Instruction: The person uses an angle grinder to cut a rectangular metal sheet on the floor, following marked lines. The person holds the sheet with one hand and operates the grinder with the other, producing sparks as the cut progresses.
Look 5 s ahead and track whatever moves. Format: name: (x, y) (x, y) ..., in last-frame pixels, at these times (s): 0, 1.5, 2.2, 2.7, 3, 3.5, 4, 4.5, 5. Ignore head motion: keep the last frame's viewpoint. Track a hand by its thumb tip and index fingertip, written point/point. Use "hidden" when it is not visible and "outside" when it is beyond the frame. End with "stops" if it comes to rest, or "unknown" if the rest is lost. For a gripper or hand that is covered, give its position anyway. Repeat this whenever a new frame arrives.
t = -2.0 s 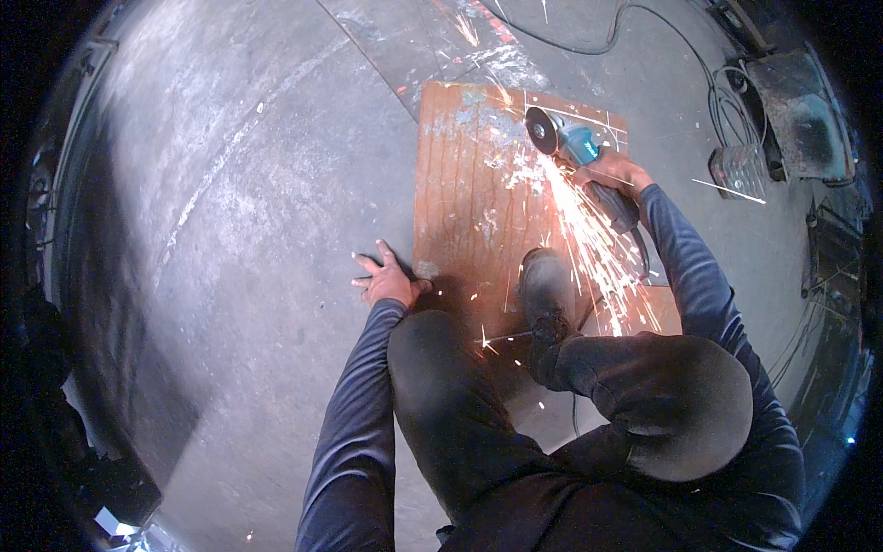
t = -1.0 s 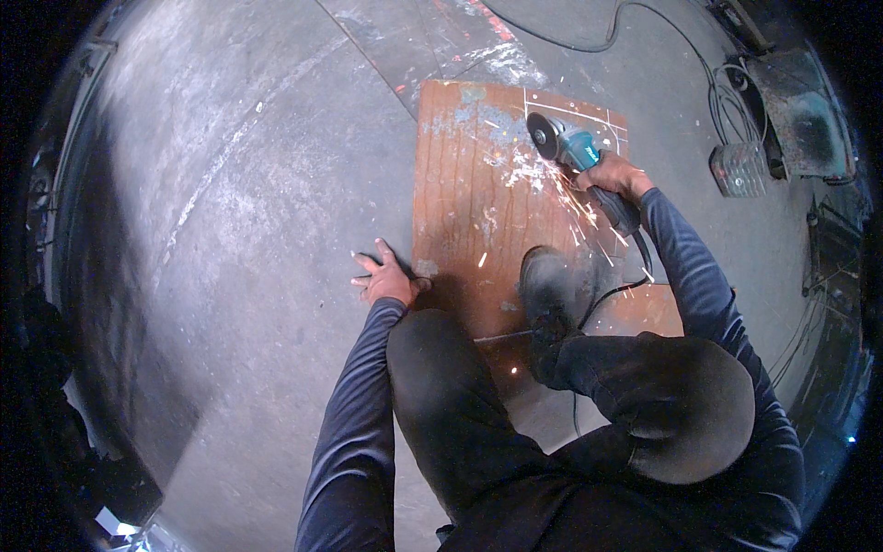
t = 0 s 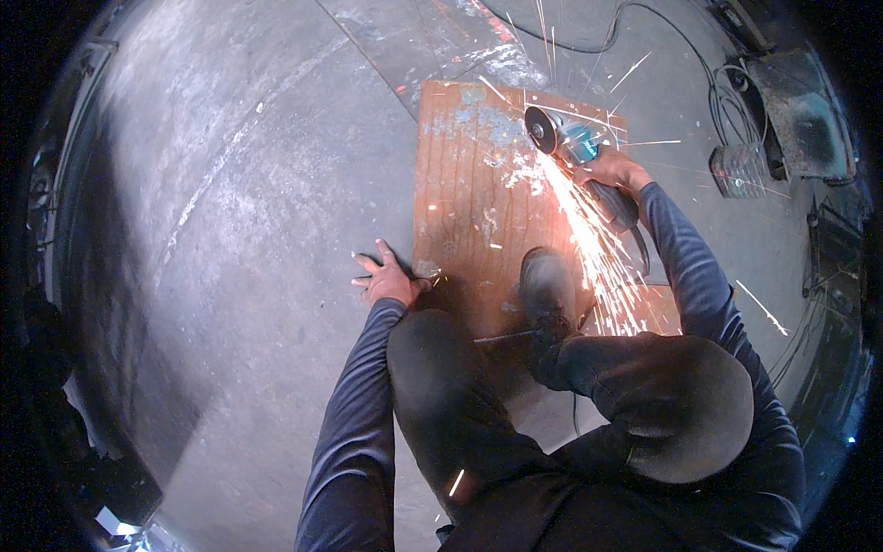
teal angle grinder: (582, 155) (681, 216) (721, 216) (762, 230) (790, 224) (809, 224) (796, 203) (796, 208) (732, 132)
black grinder power cord: (643, 269) (600, 331) (610, 318) (627, 313) (636, 292) (621, 308) (614, 339) (617, 360) (602, 342)
right hand: (580, 178)/(589, 172) (694, 217)/(663, 209) (746, 221)/(709, 190) (782, 239)/(751, 201) (811, 224)/(780, 196) (843, 217)/(799, 186) (830, 199)/(777, 166) (828, 199)/(777, 167) (763, 104)/(698, 90)

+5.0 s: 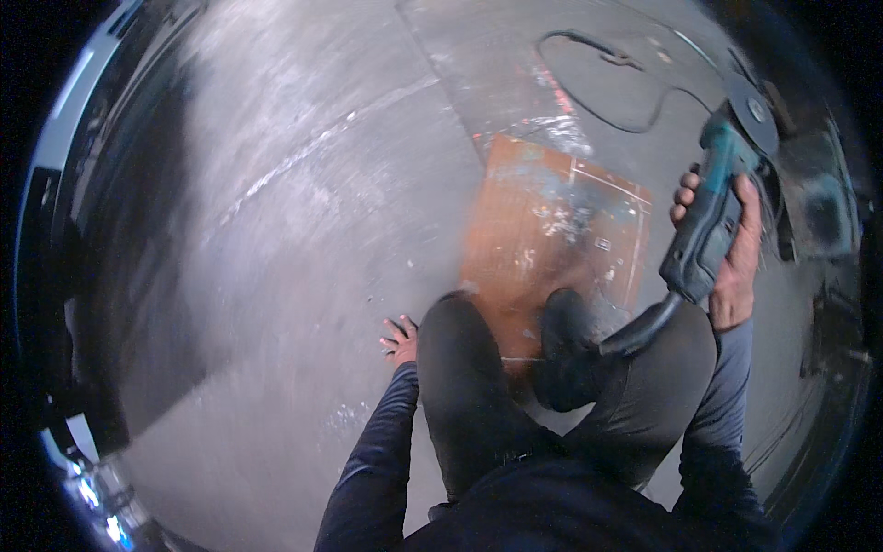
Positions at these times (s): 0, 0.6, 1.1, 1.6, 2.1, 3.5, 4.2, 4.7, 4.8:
teal angle grinder: (717, 196) (652, 204) (804, 251) hidden hidden hidden hidden hidden hidden
black grinder power cord: (614, 345) (623, 379) (702, 444) outside (791, 503) hidden hidden hidden hidden
left hand: (428, 335)/(402, 316) (445, 353)/(411, 330) outside/(412, 538) outside outside unknown
right hand: (740, 175)/(697, 167) (664, 193)/(628, 202) (810, 260)/(774, 252) unknown

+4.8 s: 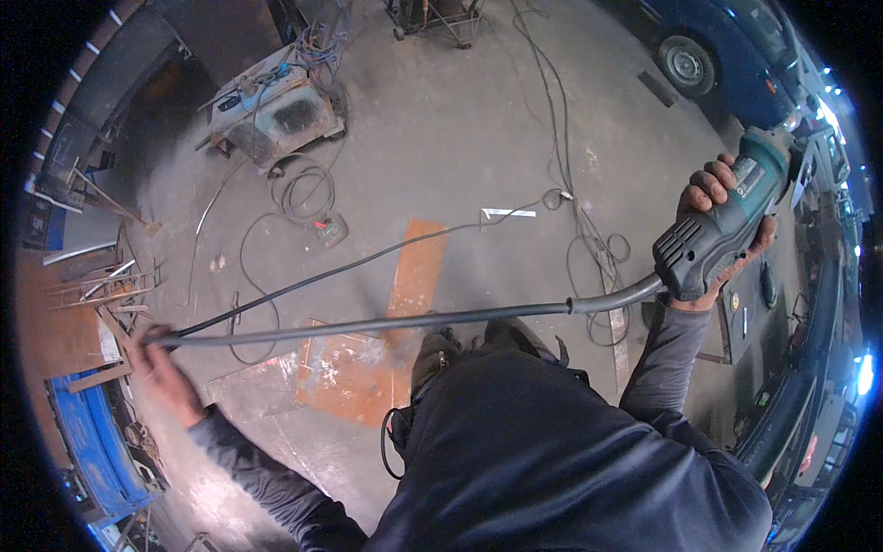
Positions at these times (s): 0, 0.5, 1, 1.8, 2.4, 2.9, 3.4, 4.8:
teal angle grinder: (731, 210) (704, 141) (659, 102) (424, 70) (179, 104) (117, 230) (85, 322) (80, 341)
black grinder power cord: (221, 339) (332, 255) (407, 345) (416, 460) (354, 411) (325, 423) (280, 451) (218, 339)
left hand: (149, 342)/(150, 327) (259, 319)/(256, 312) (396, 362)/(389, 361) (431, 424)/(429, 425) (404, 400)/(406, 403) (398, 394)/(405, 395) (356, 409)/(362, 411) (280, 298)/(289, 298)
right hand: (775, 229)/(729, 156) (738, 147)/(694, 103) (682, 101)/(637, 75) (458, 43)/(362, 61) (172, 84)/(160, 125) (104, 218)/(111, 246) (70, 313)/(84, 333) (69, 337)/(84, 357)

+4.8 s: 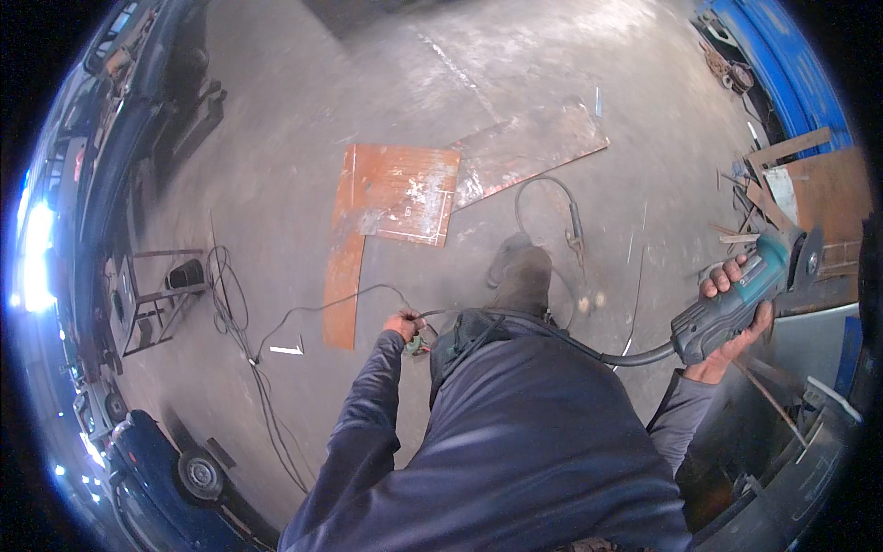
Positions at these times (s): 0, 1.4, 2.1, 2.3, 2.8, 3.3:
teal angle grinder: (742, 295) (724, 250) (718, 138) (728, 143) (718, 144) (552, 128)
black grinder power cord: (414, 313) (385, 389) (451, 364) (454, 364) (418, 359) (452, 305)
left hand: (425, 321)/(419, 319) (411, 368)/(410, 371) (463, 346)/(456, 350) (466, 347)/(459, 350) (437, 342)/(434, 349) (466, 303)/(463, 311)
right hand: (767, 308)/(743, 255) (759, 246)/(695, 189) (736, 126)/(683, 109) (748, 134)/(699, 112) (736, 141)/(690, 115) (555, 125)/(539, 128)

